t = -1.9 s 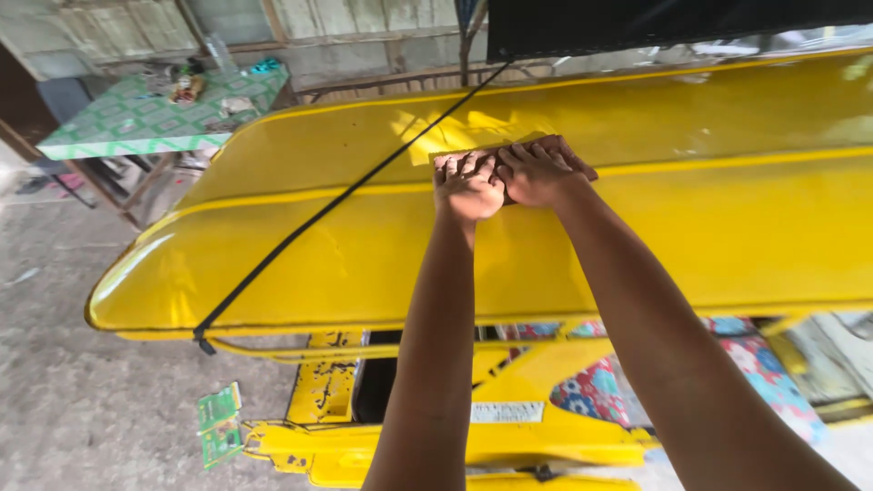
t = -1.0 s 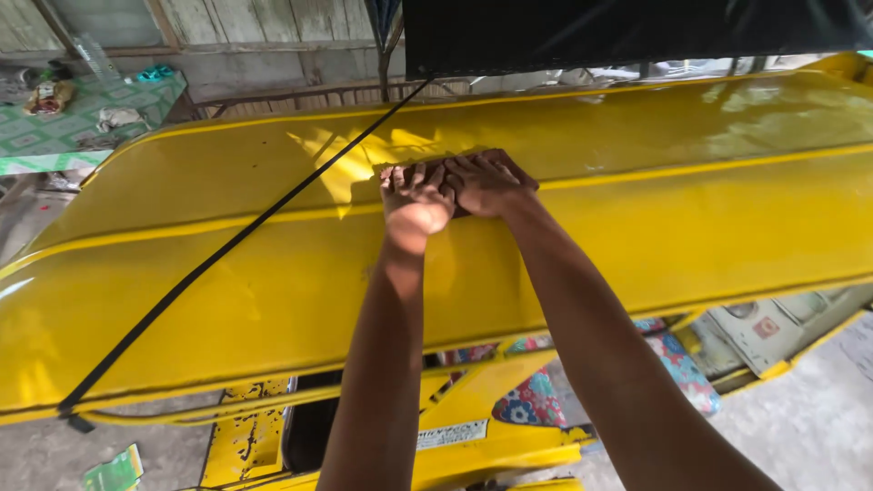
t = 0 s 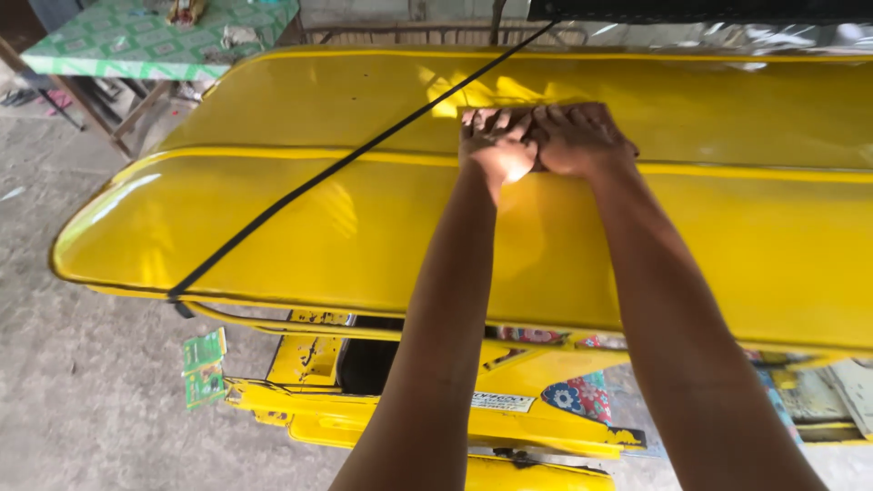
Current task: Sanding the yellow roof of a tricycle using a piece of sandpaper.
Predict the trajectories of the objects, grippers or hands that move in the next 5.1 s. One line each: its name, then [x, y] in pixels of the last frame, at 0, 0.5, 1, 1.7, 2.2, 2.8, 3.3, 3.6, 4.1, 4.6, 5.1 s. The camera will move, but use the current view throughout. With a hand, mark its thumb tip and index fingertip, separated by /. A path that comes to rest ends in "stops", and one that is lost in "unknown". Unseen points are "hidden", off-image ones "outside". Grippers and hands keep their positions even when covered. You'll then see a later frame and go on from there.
brown sandpaper sheet: [543, 138] [449, 255] [454, 343] [665, 209] [654, 178] [702, 360] [762, 309] [785, 216] [791, 184] [822, 267] [855, 343]
left hand: [535, 140]/[527, 113] [435, 284]/[430, 232] [430, 354]/[443, 308] [659, 211]/[648, 169] [649, 180]/[638, 147] [703, 371]/[716, 316] [756, 320]/[769, 264] [786, 222]/[782, 178] [794, 186]/[783, 152] [828, 278]/[823, 227] [865, 361]/[871, 300]
right hand: [536, 142]/[539, 109] [434, 281]/[442, 225] [441, 360]/[455, 312] [668, 203]/[675, 169] [649, 175]/[657, 145] [711, 369]/[746, 317] [771, 313]/[795, 263] [790, 214]/[801, 175] [791, 181]/[785, 156] [832, 269]/[844, 224] [861, 348]/outside

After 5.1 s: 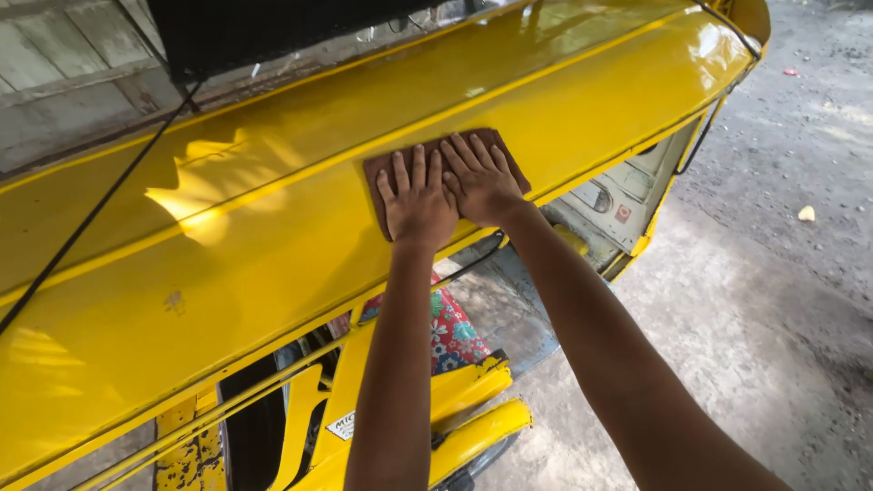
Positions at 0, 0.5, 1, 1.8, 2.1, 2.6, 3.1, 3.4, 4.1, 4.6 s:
brown sandpaper sheet: [445, 181] [470, 120] [481, 76] [511, 124] [520, 144] [514, 84] [511, 57] [526, 74] [593, 125] [588, 55]
left hand: [448, 188]/[435, 152] [472, 127]/[457, 94] [479, 74]/[463, 60] [511, 127]/[498, 101] [519, 148]/[508, 118] [512, 87]/[500, 65] [508, 57]/[494, 43] [525, 77]/[511, 60] [598, 132]/[587, 100] [590, 56]/[577, 36]
right hand: [446, 182]/[446, 147] [468, 118]/[466, 90] [478, 71]/[468, 61] [512, 120]/[508, 92] [522, 137]/[519, 107] [514, 77]/[509, 56] [512, 51]/[503, 39] [528, 69]/[519, 54] [597, 124]/[591, 94] [592, 50]/[580, 31]

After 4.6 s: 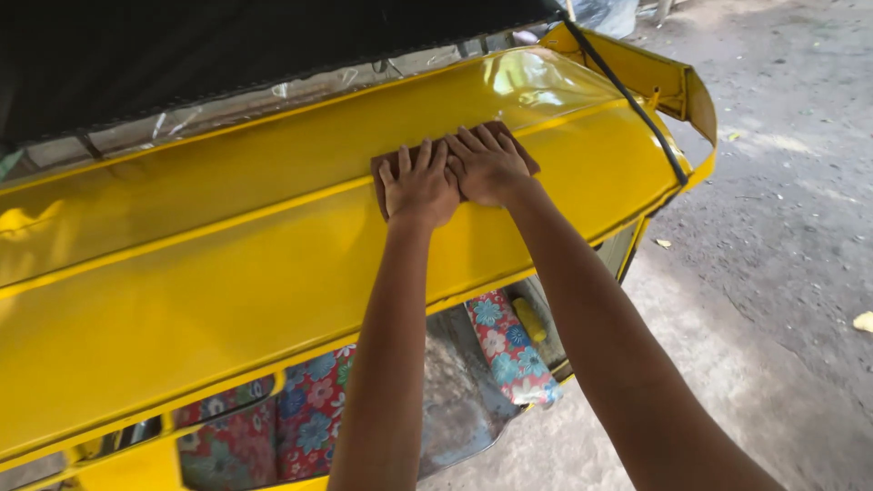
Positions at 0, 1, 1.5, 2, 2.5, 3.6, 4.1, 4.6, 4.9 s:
brown sandpaper sheet: [453, 168] [488, 201] [505, 226] [518, 131] [519, 116] [530, 223] [527, 138] [452, 156] [364, 212]
left hand: [448, 172]/[442, 143] [487, 212]/[482, 174] [508, 231]/[502, 194] [517, 134]/[508, 107] [517, 117]/[507, 97] [531, 234]/[526, 196] [526, 139]/[514, 116] [450, 159]/[432, 142] [361, 217]/[337, 196]
right hand: [452, 165]/[449, 136] [491, 197]/[491, 164] [512, 223]/[513, 185] [519, 125]/[514, 100] [519, 110]/[515, 92] [535, 219]/[533, 183] [530, 131]/[520, 108] [451, 154]/[433, 138] [357, 208]/[341, 186]

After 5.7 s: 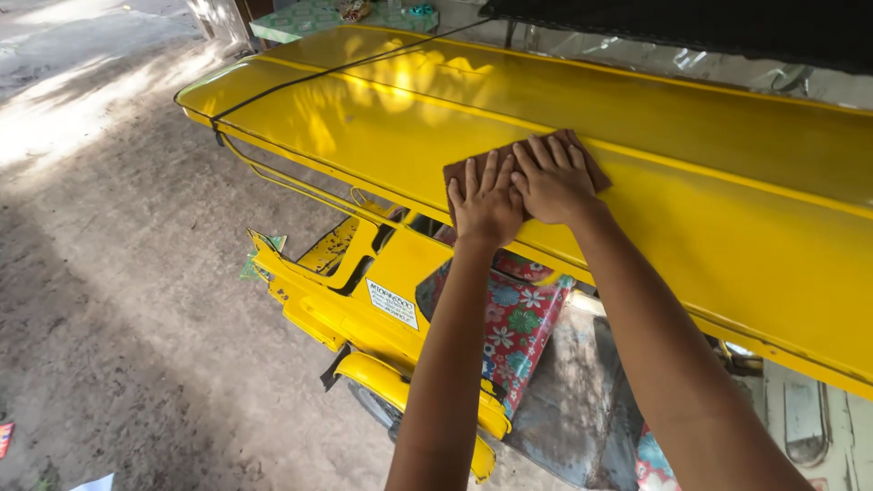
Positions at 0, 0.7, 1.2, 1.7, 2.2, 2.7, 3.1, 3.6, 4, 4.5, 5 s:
brown sandpaper sheet: [524, 177] [394, 129] [311, 108] [239, 77] [232, 68] [226, 56] [186, 72] [235, 59] [292, 47] [259, 49] [186, 66]
left hand: [516, 189]/[509, 155] [383, 133]/[377, 110] [295, 109]/[286, 102] [223, 75]/[219, 62] [225, 64]/[233, 51] [219, 48]/[233, 38] [185, 70]/[200, 58] [227, 49]/[246, 46] [284, 38]/[302, 33] [251, 44]/[271, 36] [177, 64]/[194, 54]
right hand: [517, 174]/[520, 144] [380, 123]/[386, 100] [306, 102]/[306, 88] [236, 70]/[241, 61] [231, 73]/[243, 52] [220, 47]/[239, 38] [177, 64]/[197, 53] [230, 49]/[253, 44] [288, 38]/[310, 33] [253, 41]/[274, 36] [180, 61]/[198, 54]

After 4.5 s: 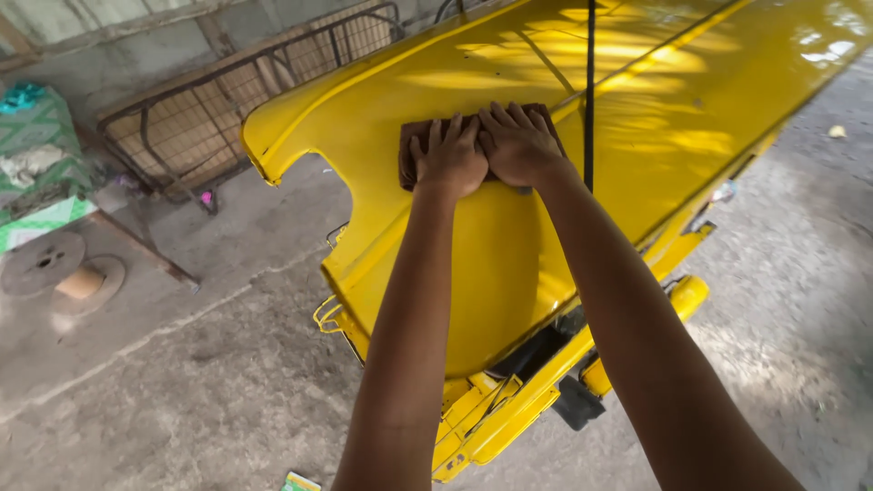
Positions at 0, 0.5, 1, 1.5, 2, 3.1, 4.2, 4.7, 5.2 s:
brown sandpaper sheet: [480, 147] [530, 253] [532, 265] [559, 158] [538, 127] [532, 283] [530, 175] [419, 281] [476, 203]
left hand: [476, 148]/[474, 117] [539, 258]/[542, 213] [532, 246]/[540, 228] [555, 137]/[553, 114] [530, 124]/[522, 104] [515, 284]/[509, 235] [522, 169]/[543, 135] [413, 268]/[441, 243] [467, 191]/[495, 166]
right hand: [480, 141]/[485, 109] [541, 247]/[558, 202] [544, 251]/[551, 219] [563, 130]/[570, 105] [530, 111]/[533, 81] [524, 268]/[541, 217] [534, 154]/[563, 124] [422, 261]/[464, 235] [488, 178]/[528, 160]

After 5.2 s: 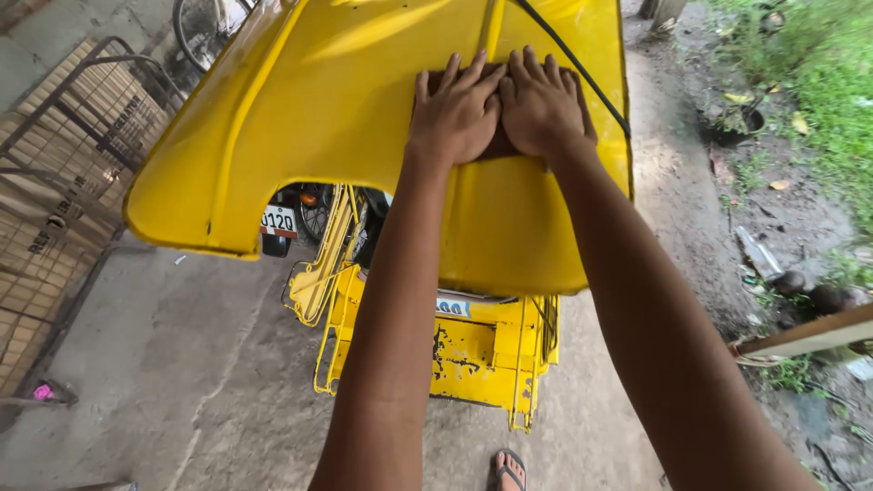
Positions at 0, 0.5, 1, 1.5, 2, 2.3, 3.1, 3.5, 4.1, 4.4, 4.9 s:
brown sandpaper sheet: [501, 113] [493, 73] [482, 174] [474, 211] [513, 63] [511, 44] [457, 198] [453, 191] [454, 31] [432, 15] [392, 75]
left hand: [497, 101]/[501, 67] [490, 64]/[493, 33] [469, 172]/[486, 124] [459, 208]/[479, 160] [507, 52]/[518, 16] [503, 32]/[513, 2] [441, 200]/[459, 151] [437, 187]/[455, 137] [438, 21]/outside [413, 7]/outside [372, 71]/[386, 37]
right hand: [505, 80]/[518, 48] [496, 47]/[508, 20] [484, 149]/[517, 103] [474, 190]/[509, 141] [518, 33]/[538, 4] [516, 17]/outside [456, 182]/[488, 130] [451, 170]/[481, 119] [446, 19]/outside [418, 2]/outside [378, 63]/[398, 27]

